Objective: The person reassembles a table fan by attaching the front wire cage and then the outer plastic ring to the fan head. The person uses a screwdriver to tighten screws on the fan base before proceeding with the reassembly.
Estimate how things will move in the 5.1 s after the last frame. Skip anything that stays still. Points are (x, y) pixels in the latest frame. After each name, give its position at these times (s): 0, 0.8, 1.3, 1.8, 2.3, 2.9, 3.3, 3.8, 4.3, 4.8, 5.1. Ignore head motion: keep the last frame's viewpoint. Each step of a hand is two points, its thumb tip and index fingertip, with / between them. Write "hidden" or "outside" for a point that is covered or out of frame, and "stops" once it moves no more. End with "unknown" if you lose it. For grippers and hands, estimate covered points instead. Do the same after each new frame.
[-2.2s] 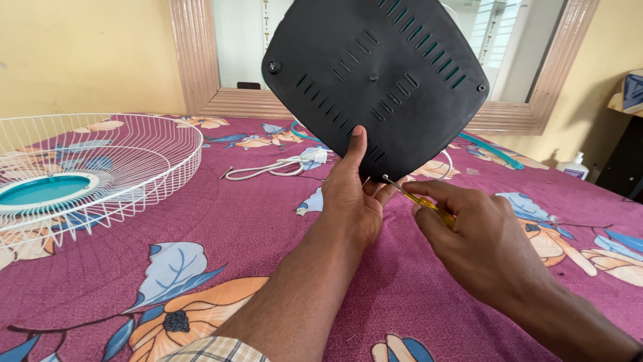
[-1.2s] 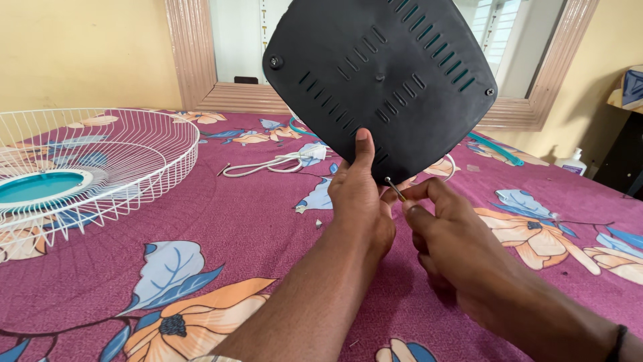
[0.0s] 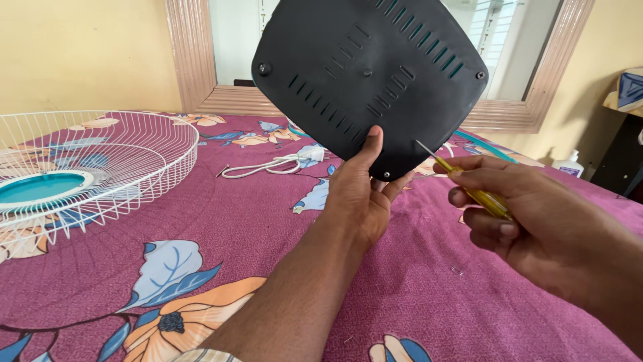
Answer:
teal and white table fan: (368, 73) (376, 68) (377, 68) (378, 69) (382, 69) (377, 70) (379, 66) (381, 69) (379, 68) (376, 67) (374, 70)
yellow screwdriver: (469, 186) (455, 188) (442, 195) (434, 202) (415, 198) (424, 202) (440, 188) (437, 196) (422, 193) (422, 201) (426, 205)
right hand: (466, 174)/(456, 173) (443, 190)/(439, 178) (439, 203)/(431, 179) (426, 196)/(417, 180) (421, 193)/(416, 198) (435, 193)/(435, 198) (453, 207)/(437, 182) (431, 198)/(419, 178) (426, 187)/(411, 177) (427, 189)/(422, 194) (428, 190)/(422, 200)

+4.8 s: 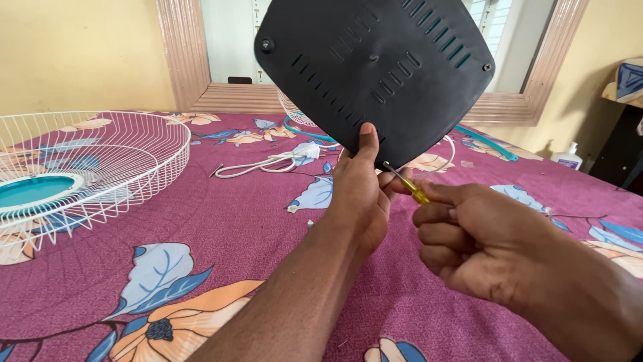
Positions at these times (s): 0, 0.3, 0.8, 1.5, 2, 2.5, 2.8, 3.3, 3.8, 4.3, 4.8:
teal and white table fan: (373, 60) (370, 64) (347, 88) (331, 109) (320, 110) (328, 112) (325, 106) (334, 104) (328, 108) (350, 118) (322, 114)
yellow screwdriver: (420, 196) (424, 201) (500, 200) (475, 194) (470, 206) (488, 212) stops
left hand: (365, 126)/(384, 135) (363, 122)/(387, 135) (337, 128)/(340, 148) (321, 149)/(283, 160) (290, 135)/(253, 159) (294, 133)/(255, 162) (308, 136)/(263, 164) (299, 131)/(284, 160) (275, 119)/(268, 150) (271, 102)/(292, 132) (246, 108)/(250, 152)
right hand: (425, 184)/(420, 190) (426, 186)/(420, 196) (496, 181)/(475, 197) (473, 202)/(468, 193) (477, 217)/(477, 209) (474, 67)/(444, 99) (391, 115)/(385, 115) (398, 122)/(392, 125) (452, 94)/(392, 129) (462, 104)/(412, 139) (425, 90)/(428, 90)

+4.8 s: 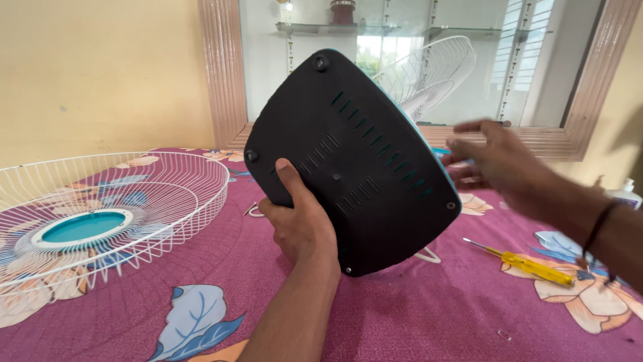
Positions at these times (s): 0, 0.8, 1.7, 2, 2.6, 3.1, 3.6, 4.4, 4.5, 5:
teal and white table fan: (352, 163) (340, 156) (332, 150) (329, 154) (331, 160) (341, 164) (348, 159) (378, 175) (382, 176) (388, 173)
left hand: (281, 160)/(281, 197) (261, 133)/(231, 154) (421, 153)/(386, 116) (380, 165)/(358, 146) (366, 185)/(356, 165) (365, 188)/(363, 173) (367, 179)/(362, 169) (353, 206)/(358, 170) (349, 207)/(357, 166) (352, 204)/(352, 182)
right hand: (454, 138)/(456, 136) (443, 201)/(441, 205) (465, 262)/(450, 238) (493, 263)/(490, 255) (507, 243)/(512, 237) (465, 116)/(502, 53) (466, 54)/(479, 65) (565, 123)/(576, 151) (558, 132)/(561, 148) (587, 203)/(581, 206)

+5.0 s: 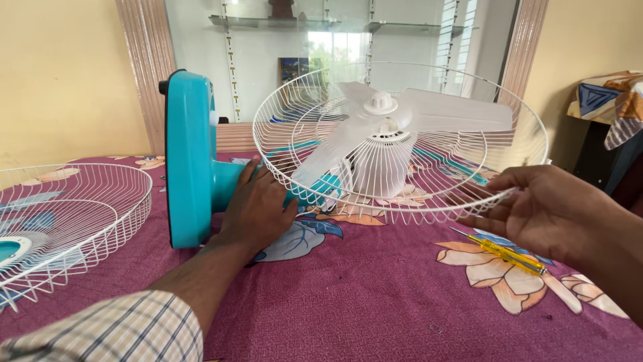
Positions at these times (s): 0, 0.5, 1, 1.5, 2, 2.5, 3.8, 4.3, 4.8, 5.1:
teal and white table fan: (327, 169) (329, 171) (326, 172) (329, 171) (324, 168) (310, 167) (314, 167) (320, 174) stops
left hand: (295, 203)/(294, 181) (286, 205)/(289, 169) (271, 226)/(275, 184) (243, 186)/(260, 188) (251, 175)/(272, 188) (240, 173)/(260, 186) (237, 177)/(239, 181) (228, 178)/(220, 173) (142, 223)/(138, 223) (93, 249)/(56, 237)
right hand: (498, 184)/(494, 187) (490, 223)/(479, 229) (500, 211)/(490, 216) (527, 194)/(516, 208) (512, 194)/(498, 203) (492, 194)/(475, 201) (496, 209)/(507, 197) (419, 214)/(417, 180) (262, 227)/(254, 206) (221, 246)/(207, 229)

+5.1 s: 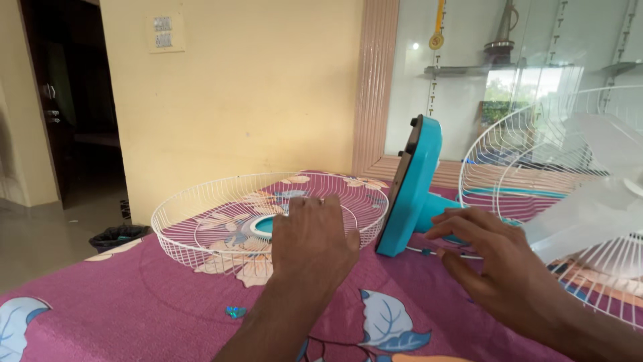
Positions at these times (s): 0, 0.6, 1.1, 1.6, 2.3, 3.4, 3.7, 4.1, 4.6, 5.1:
white front wire cage with teal cap: (271, 225) (270, 207) (297, 98) (493, 14) outside outside outside outside (640, 105) (629, 75)
left hand: (351, 230)/(330, 216) (326, 256)/(319, 259) (393, 148)/(378, 150) (634, 96)/(604, 92) outside outside (593, 136)/(481, 113) (483, 145)/(497, 149) (454, 151)/(469, 156) (436, 129)/(457, 140)
right hand: (441, 256)/(429, 238) (443, 256)/(430, 245) (533, 237)/(517, 221) outside outside outside outside outside outside outside

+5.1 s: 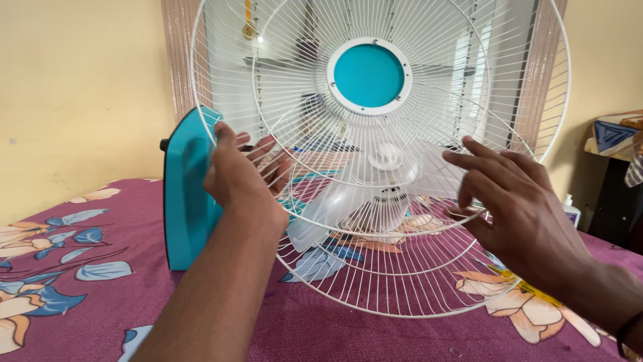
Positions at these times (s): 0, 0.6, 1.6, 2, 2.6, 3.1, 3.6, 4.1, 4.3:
white front wire cage with teal cap: (369, 75) (387, 80) (398, 59) (472, 48) (492, 12) (430, 39) (410, 64) (411, 107) (404, 112)
left hand: (217, 130)/(248, 139) (242, 111)/(276, 132) (466, 158)/(499, 189) (436, 137)/(503, 167) (435, 101)/(422, 139) (318, 136)/(344, 181) (275, 115)/(279, 153) (269, 150)/(263, 180) (272, 164)/(260, 195)
right hand: (451, 219)/(460, 200) (451, 228)/(424, 198) (448, 219)/(442, 193) (468, 204)/(461, 193) (477, 184)/(467, 149) (422, 211)/(395, 197) (493, 197)/(432, 204) (553, 164)/(529, 180) (553, 174)/(540, 206)

